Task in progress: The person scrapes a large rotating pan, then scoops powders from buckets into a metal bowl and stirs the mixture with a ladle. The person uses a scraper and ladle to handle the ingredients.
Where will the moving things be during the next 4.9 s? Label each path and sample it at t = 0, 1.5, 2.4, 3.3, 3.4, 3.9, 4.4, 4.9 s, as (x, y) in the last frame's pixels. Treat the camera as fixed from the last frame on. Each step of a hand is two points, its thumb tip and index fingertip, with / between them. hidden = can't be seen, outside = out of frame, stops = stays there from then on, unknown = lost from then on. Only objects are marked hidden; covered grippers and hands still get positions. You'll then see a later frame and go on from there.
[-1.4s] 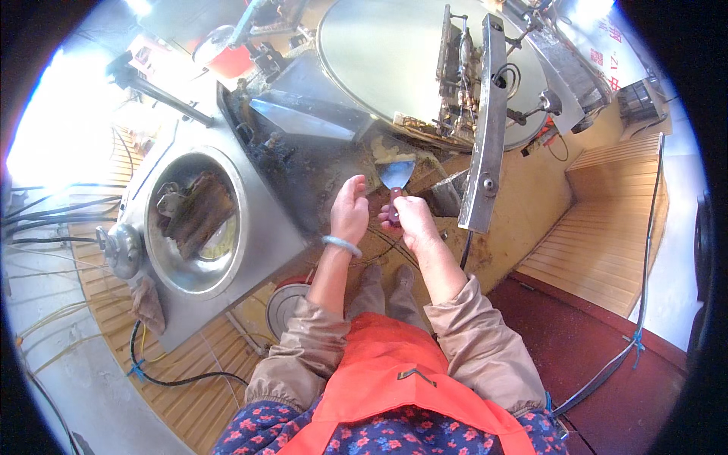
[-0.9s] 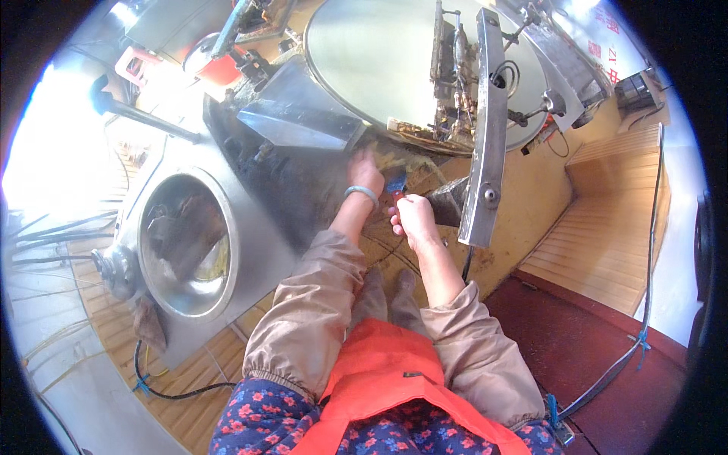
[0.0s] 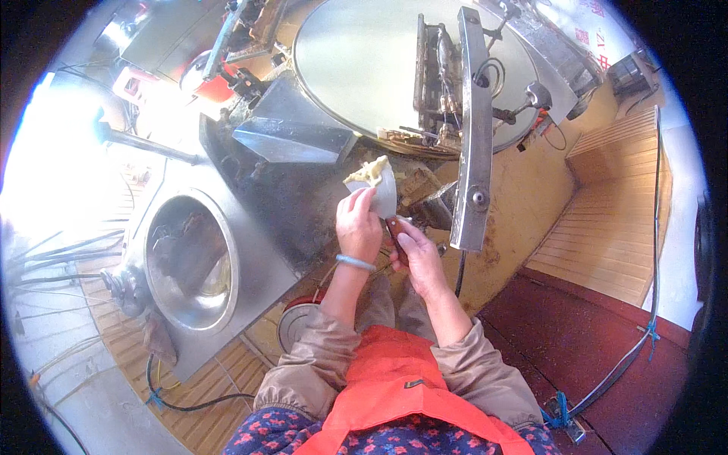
metal scraper with wooden handle: (384, 210) (386, 312) (283, 402) (191, 427) (184, 423) (134, 371) (113, 340) (90, 263)
left hand: (368, 212)/(372, 191) (284, 321)/(310, 307) (265, 429)/(264, 420) (198, 428)/(197, 420) (189, 425)/(188, 419) (140, 375)/(139, 366) (116, 344)/(118, 336) (94, 269)/(97, 262)
right hand: (401, 235)/(394, 222) (430, 339)/(412, 321) (314, 414)/(301, 403) (207, 433)/(206, 431) (201, 429)/(201, 425) (162, 346)/(156, 331) (165, 337)/(162, 322) (171, 337)/(171, 328)

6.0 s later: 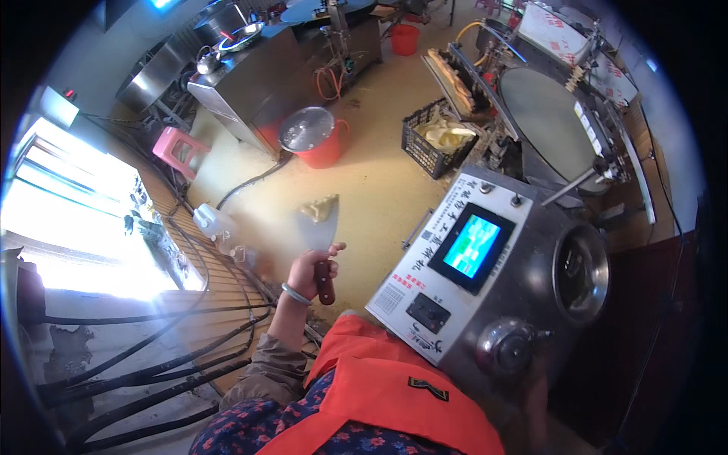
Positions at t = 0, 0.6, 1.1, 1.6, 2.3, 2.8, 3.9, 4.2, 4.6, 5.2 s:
metal scraper with wooden handle: (321, 242) (316, 163) (313, 131) (337, 82) (367, 45) (376, 44) (390, 41) (392, 40) (399, 39) (407, 45)
left hand: (324, 255)/(330, 254) (312, 174)/(317, 177) (309, 138)/(315, 141) (339, 85)/(346, 87) (366, 49)/(371, 53) (376, 47)/(383, 52) (389, 45)/(393, 50) (390, 44)/(394, 47) (396, 42)/(400, 46) (406, 49)/(411, 54)
right hand: (529, 378)/(530, 366) (468, 316)/(476, 303) (432, 222)/(445, 214) (516, 172)/(521, 170) (525, 175)/(530, 174) (526, 157)/(529, 160) (514, 185)/(517, 188) (526, 174)/(526, 175) (528, 137)/(527, 147) (448, 99)/(457, 99)

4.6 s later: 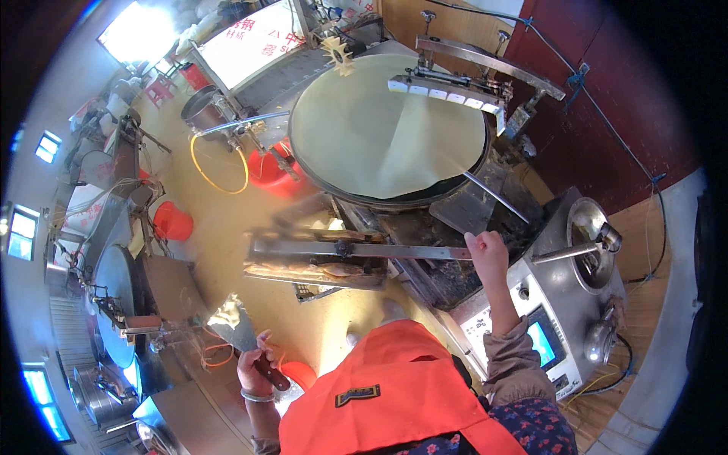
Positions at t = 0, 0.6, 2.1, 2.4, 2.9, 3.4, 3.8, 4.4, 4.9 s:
metal scraper with wooden handle: (247, 344) (259, 334) (254, 313) (255, 306) (237, 306) (246, 302) (239, 304) (225, 313) (221, 295)
brown oiling pad with handle: hidden hidden hidden hidden (582, 257) (609, 249) (654, 199) (459, 136) (444, 144)
left hand: (256, 353)/(262, 347) (271, 342)/(279, 336) (264, 318)/(270, 312) (265, 312)/(275, 298) (246, 311)/(249, 302) (256, 306)/(261, 299) (249, 310)/(254, 302) (237, 316)/(240, 310) (231, 300)/(236, 293)
right hand: (469, 237)/(480, 248) (378, 320)/(376, 302) (302, 339)/(304, 340) (343, 335)/(340, 332) (585, 265)/(596, 250) (629, 252)/(627, 248) (670, 207)/(664, 205) (463, 124)/(475, 122) (441, 135)/(448, 133)

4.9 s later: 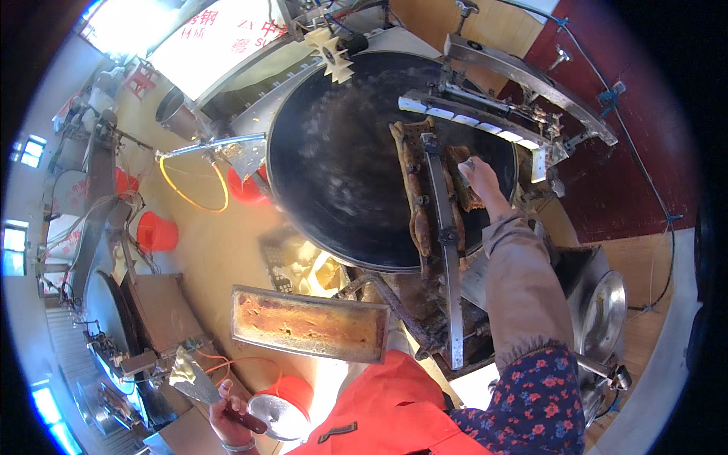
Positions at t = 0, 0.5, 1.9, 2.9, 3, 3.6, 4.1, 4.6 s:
metal scraper with wooden handle: (209, 395) (202, 402) (190, 397) (179, 388) (179, 387) (180, 387) (184, 389) (182, 396)
brown oiling pad with handle: (464, 177) (466, 184) (390, 199) (455, 183) (474, 181) (396, 228) (411, 236) (351, 240)
left hand: (221, 400)/(224, 389) (212, 407)/(214, 397) (201, 400)/(201, 393) (190, 393)/(192, 387) (190, 394)/(192, 387) (190, 390)/(193, 383) (191, 394)/(196, 379) (192, 397)/(194, 390)
right hand: (463, 166)/(470, 161) (461, 171)/(472, 167) (389, 191)/(400, 186) (432, 182)/(440, 182) (461, 172)/(470, 175) (404, 224)/(410, 213) (412, 229)/(425, 225) (351, 238)/(366, 231)

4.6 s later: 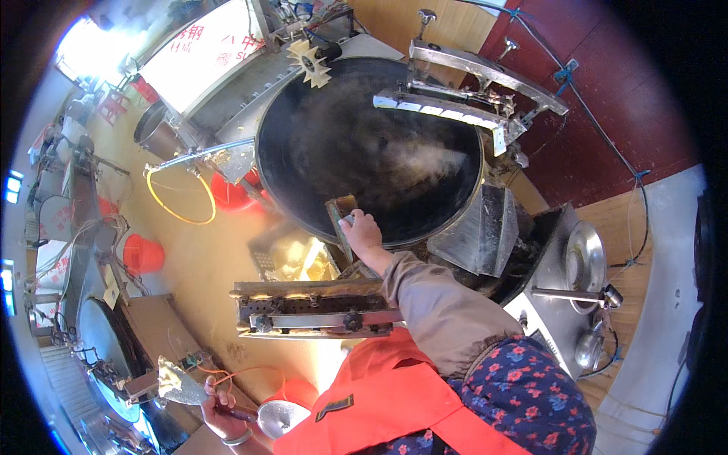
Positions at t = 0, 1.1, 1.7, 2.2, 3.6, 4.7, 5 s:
metal scraper with wooden handle: (199, 397) (224, 392) (316, 408) (330, 407) (519, 216) (490, 193) (438, 207)
brown oiling pad with handle: (344, 224) (495, 338) (591, 265) (591, 277) (591, 277) hidden hidden
left hand: (209, 396)/(210, 389) (237, 399)/(241, 385) (327, 413)/(332, 404) (341, 411)/(346, 403) (375, 377)/(380, 364) (375, 368)/(376, 357) (400, 341)/(400, 329)
right hand: (343, 222)/(355, 216) (524, 332)/(531, 312) (599, 267)/(609, 254) (586, 285)/(592, 276) (513, 229)/(512, 234) (503, 209)/(499, 201) (461, 232)/(460, 213)

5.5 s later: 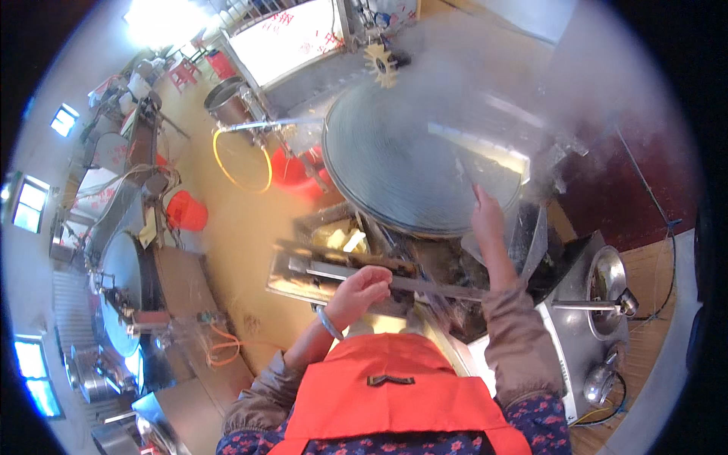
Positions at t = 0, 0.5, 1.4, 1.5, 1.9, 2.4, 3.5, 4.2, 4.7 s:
metal scraper with wooden handle: (471, 185) (414, 181) (351, 191) (351, 192) (351, 193) (353, 200) (348, 165) (366, 167) (275, 191)
left hand: (385, 280)/(390, 273) (383, 214)/(388, 216) (344, 201)/(343, 207) (343, 201)/(341, 208) (343, 201)/(338, 209) (343, 207)/(337, 213) (335, 180)/(328, 176) (357, 195)/(356, 193) (274, 206)/(282, 214)
right hand: (477, 201)/(474, 184) (428, 203)/(427, 191) (420, 305)/(425, 292) (428, 322)/(432, 311) (427, 335)/(431, 325) (423, 334)/(426, 326) (411, 336)/(414, 327) (404, 341)/(407, 333) (375, 314)/(373, 306)

